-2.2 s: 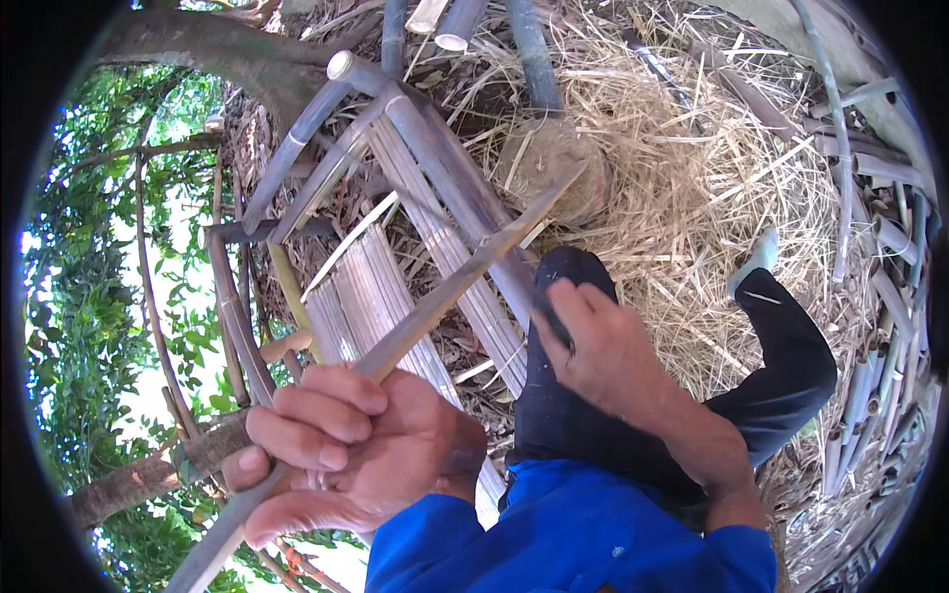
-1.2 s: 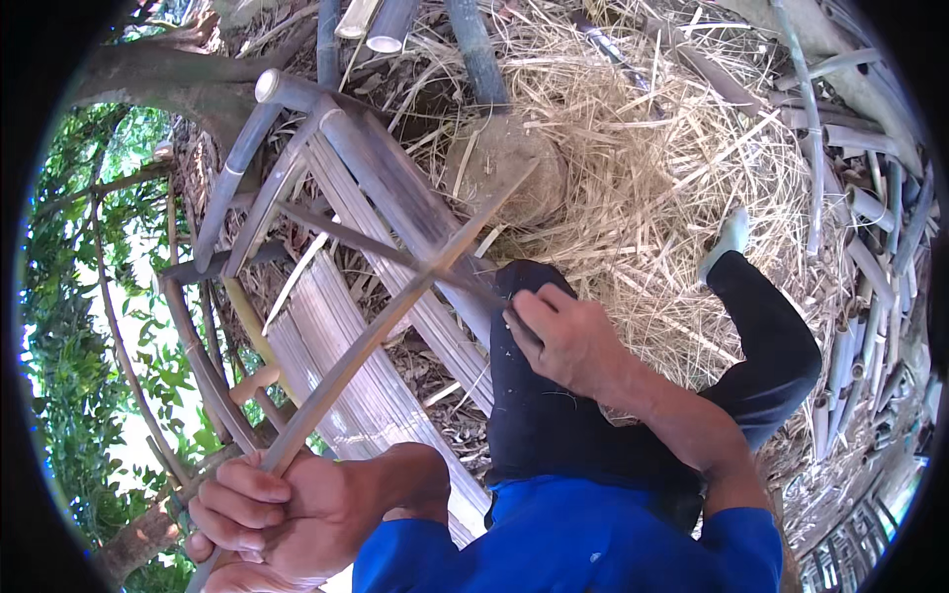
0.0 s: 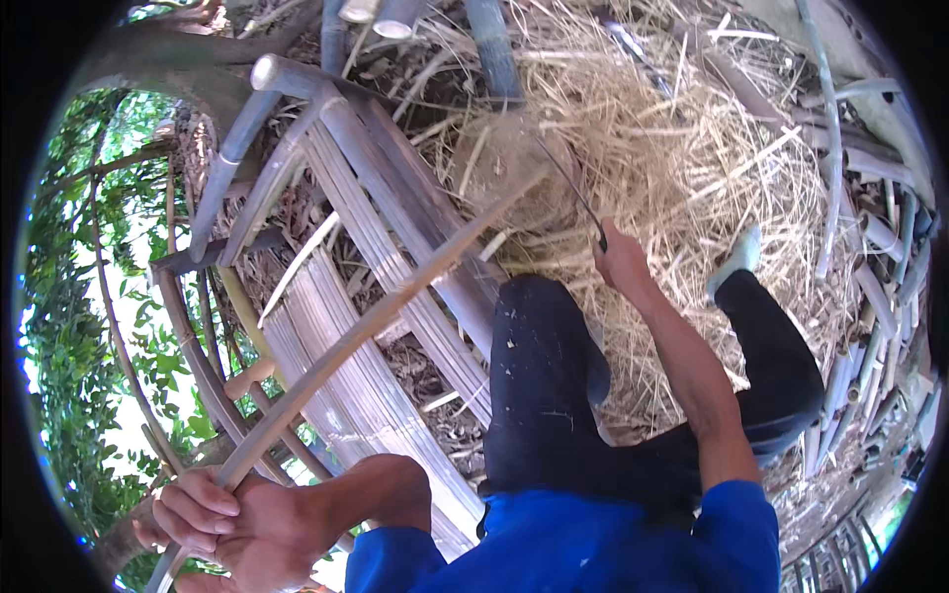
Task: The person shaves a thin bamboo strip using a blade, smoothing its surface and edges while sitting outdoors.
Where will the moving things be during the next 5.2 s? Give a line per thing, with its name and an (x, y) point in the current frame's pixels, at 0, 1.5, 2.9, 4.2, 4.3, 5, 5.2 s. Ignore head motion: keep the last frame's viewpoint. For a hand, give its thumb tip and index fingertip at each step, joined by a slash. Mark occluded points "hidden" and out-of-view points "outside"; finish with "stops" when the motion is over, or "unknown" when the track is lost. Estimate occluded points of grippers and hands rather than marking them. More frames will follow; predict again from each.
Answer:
long thin bamboo strip: (360, 332) (365, 360) (322, 428) (348, 340) (348, 340) hidden hidden
machete with black handle: (571, 184) (545, 248) (586, 220) (508, 199) (511, 202) (684, 106) (792, 118)
left hand: (179, 586)/(170, 545) outside/(222, 592) outside outside/(192, 587) outside/(191, 584) (331, 26)/outside (171, 214)/(175, 152)
right hand: (594, 243)/(604, 233) (555, 275)/(562, 258) (598, 254)/(604, 238) (558, 246)/(558, 230) (565, 248)/(562, 232) (708, 201)/(726, 198) (771, 222)/(778, 243)

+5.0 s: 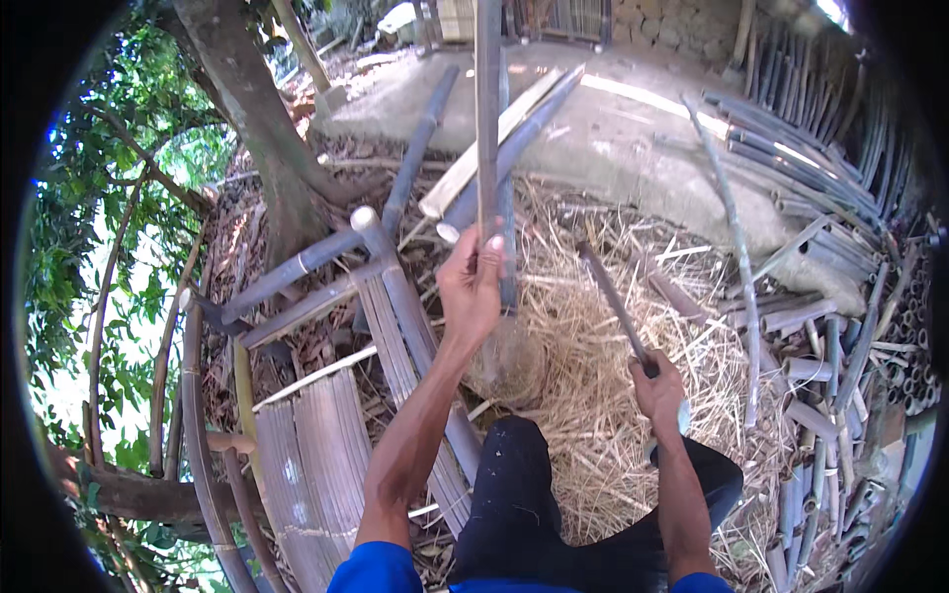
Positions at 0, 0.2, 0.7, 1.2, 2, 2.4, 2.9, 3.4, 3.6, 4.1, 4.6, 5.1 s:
long thin bamboo strip: (488, 148) (463, 145) (512, 327) (549, 349) (553, 378) (572, 395) (551, 388) (529, 411) (525, 413) (525, 413) (535, 400) (502, 450)
machete with black handle: (617, 308) (665, 297) (512, 400) (605, 285) (499, 462) (737, 220) (542, 429) (595, 334) (516, 451) (543, 398) (594, 349) (663, 320)
left hand: (494, 241)/(495, 226) (461, 269)/(459, 252) (502, 413)/(500, 381) (502, 473)/(501, 440) (496, 495)/(504, 459) (467, 541)/(480, 514) (504, 504)/(501, 465) (496, 492)/(503, 456) (500, 485)/(507, 451) (489, 503)/(497, 463) (455, 535)/(468, 503) (383, 545)/(396, 520)
right hand: (629, 363)/(643, 362) (657, 353)/(667, 367) (545, 441)/(593, 426) (613, 372)/(641, 373) (544, 481)/(583, 454) (731, 298)/(729, 313) (564, 462)/(596, 439) (614, 385)/(638, 394) (539, 476)/(574, 463) (564, 454)/(590, 448) (612, 395)/(638, 385) (640, 329)/(633, 348)

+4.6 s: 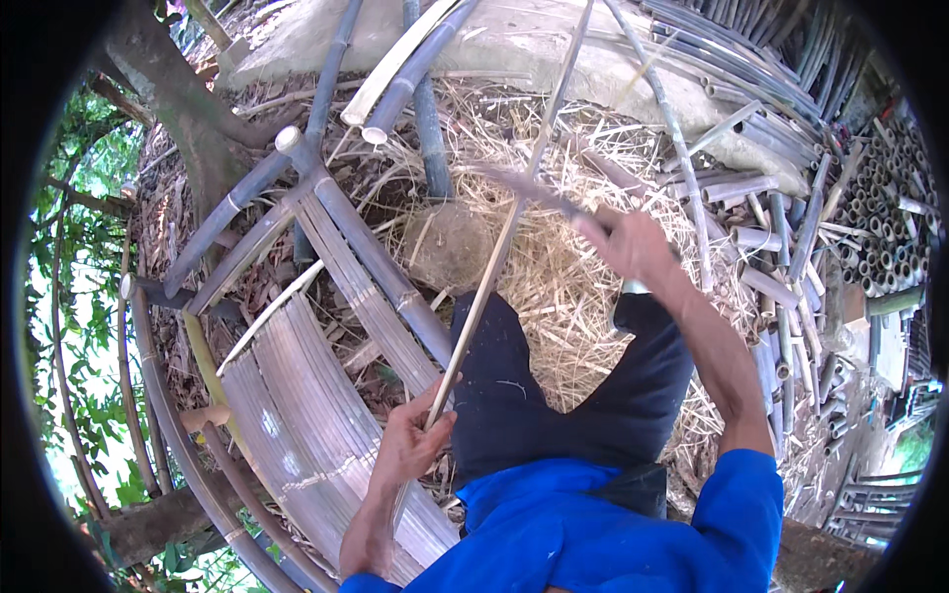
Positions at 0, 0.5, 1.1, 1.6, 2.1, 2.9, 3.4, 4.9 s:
long thin bamboo strip: (500, 255) (478, 308) (425, 314) (436, 381) (470, 406) (464, 395) (472, 374) (493, 397)
machete with black handle: (549, 199) (612, 166) (533, 258) (533, 321) (396, 445) (480, 355) (539, 289) (492, 384)
left hand: (452, 421)/(457, 382) (383, 450)/(389, 418) (171, 400)/(217, 391) (269, 589)/(309, 519) outside/(374, 558) outside/(377, 570) outside/(385, 578) outside/(450, 589)
right hand: (576, 236)/(598, 233) (590, 175)/(587, 197) (511, 307)/(509, 319) (556, 375)/(548, 356) (516, 432)/(524, 423) (532, 381)/(532, 373) (549, 323)/(549, 314) (544, 397)/(546, 388)

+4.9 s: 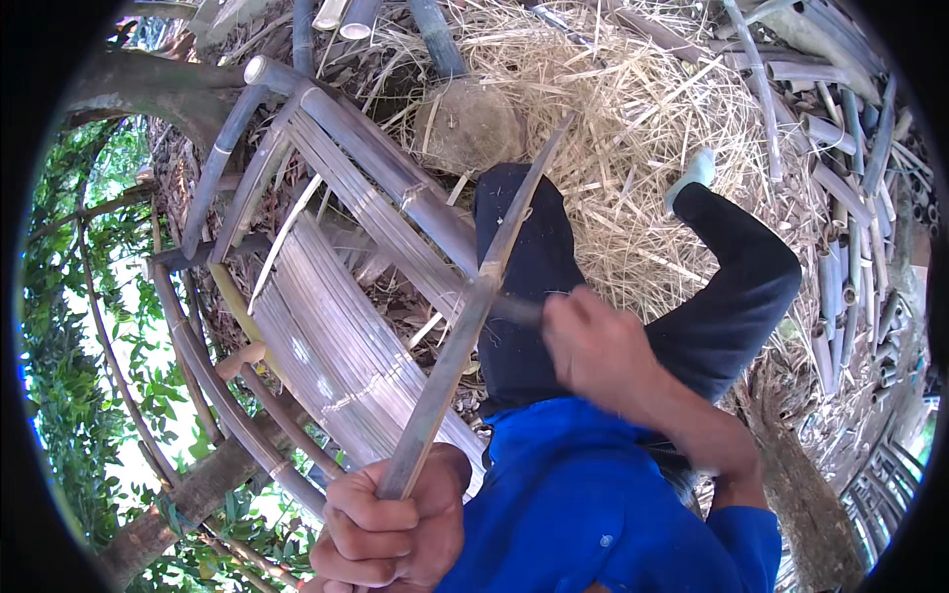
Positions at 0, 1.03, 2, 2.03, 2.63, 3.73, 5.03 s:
long thin bamboo strip: (460, 344) (467, 302) (452, 332) (449, 334) (472, 303) (490, 320) (496, 184)
machete with black handle: (489, 302) (538, 207) (406, 411) (430, 345) (513, 222) (428, 400) (600, 136)
left hand: outside outside/(357, 591) outside outside/(344, 592) outside/(387, 580) outside (423, 465)/(439, 346)
right hand: (558, 317)/(560, 306) (575, 236)/(576, 227) (533, 359)/(541, 350) (538, 347)/(544, 338) (584, 269)/(579, 253) (567, 361)/(564, 342) (620, 177)/(628, 160)

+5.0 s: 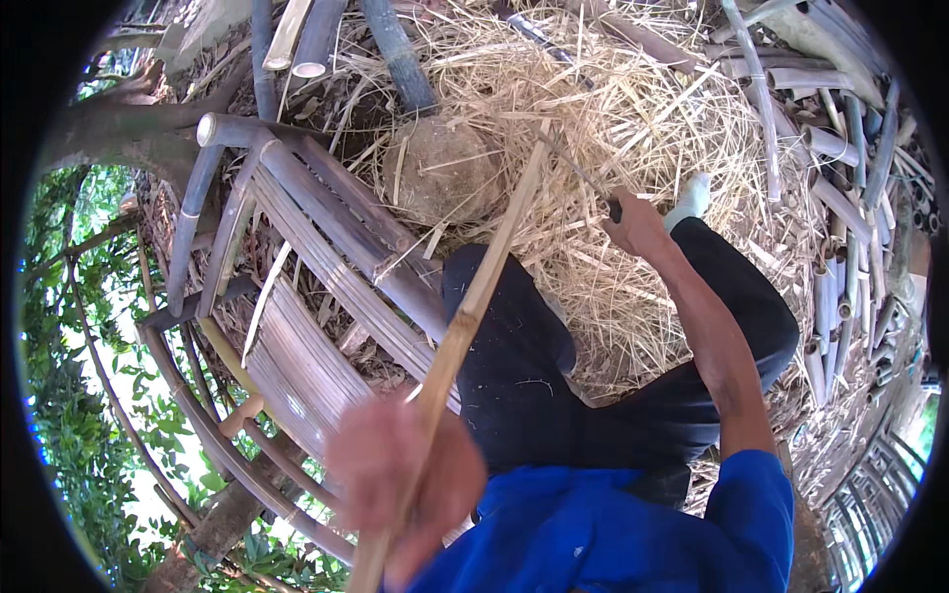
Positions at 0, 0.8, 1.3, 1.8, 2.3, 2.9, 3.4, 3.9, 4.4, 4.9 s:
long thin bamboo strip: (454, 348) (274, 488) (302, 413) (289, 364) (311, 344) (322, 326) (344, 333) (353, 310) (369, 323) (381, 309)
machete with black handle: (584, 175) (477, 283) (399, 286) (429, 232) (327, 341) (408, 218) (381, 275) (427, 194) (467, 190) (478, 189)
left hand: outside/(411, 558) outside outside outside/(186, 575) outside/(183, 575) (164, 572)/(180, 549) outside outside/(174, 590) outside (161, 590)/(174, 577)
right hand: (606, 221)/(615, 201) (517, 327)/(533, 302) (437, 323)/(453, 295) (461, 266)/(475, 240) (424, 349)/(429, 322) (458, 249)/(467, 226) (451, 288)/(458, 260) (472, 212)/(479, 191) (490, 218)/(497, 209) (493, 214)/(506, 204)

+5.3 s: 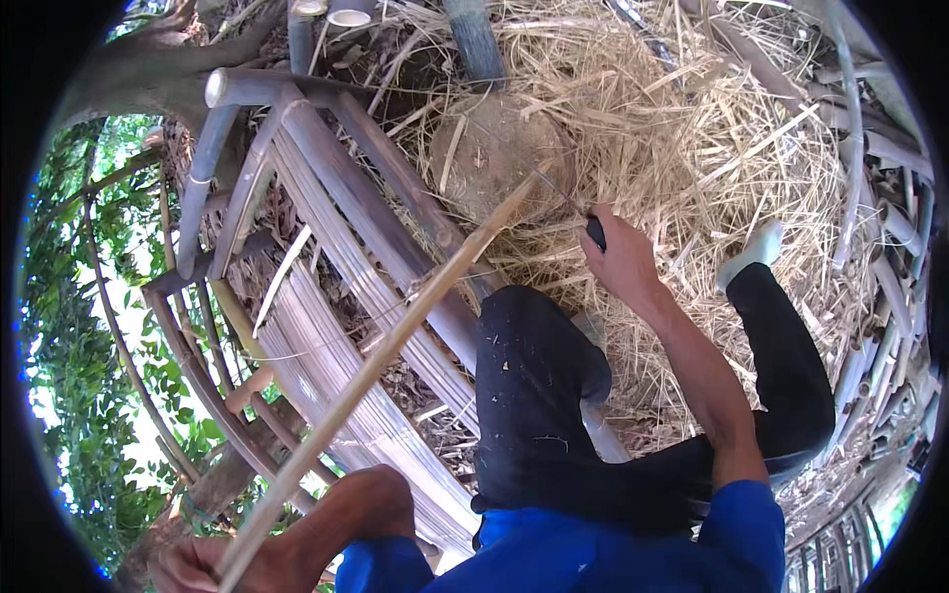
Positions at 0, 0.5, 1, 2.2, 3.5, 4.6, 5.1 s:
long thin bamboo strip: (385, 353) (365, 386) (374, 366) (385, 381) (384, 339) (384, 340) (371, 376)
machete with black handle: (552, 184) (396, 346) (507, 238) (390, 314) (592, 177) (594, 174) (367, 394)
right hand: (583, 230)/(597, 210) (482, 388)/(489, 370) (538, 277)/(549, 260) (498, 363)/(517, 351) (601, 214)/(608, 201) (612, 223)/(617, 205) (500, 395)/(506, 387)

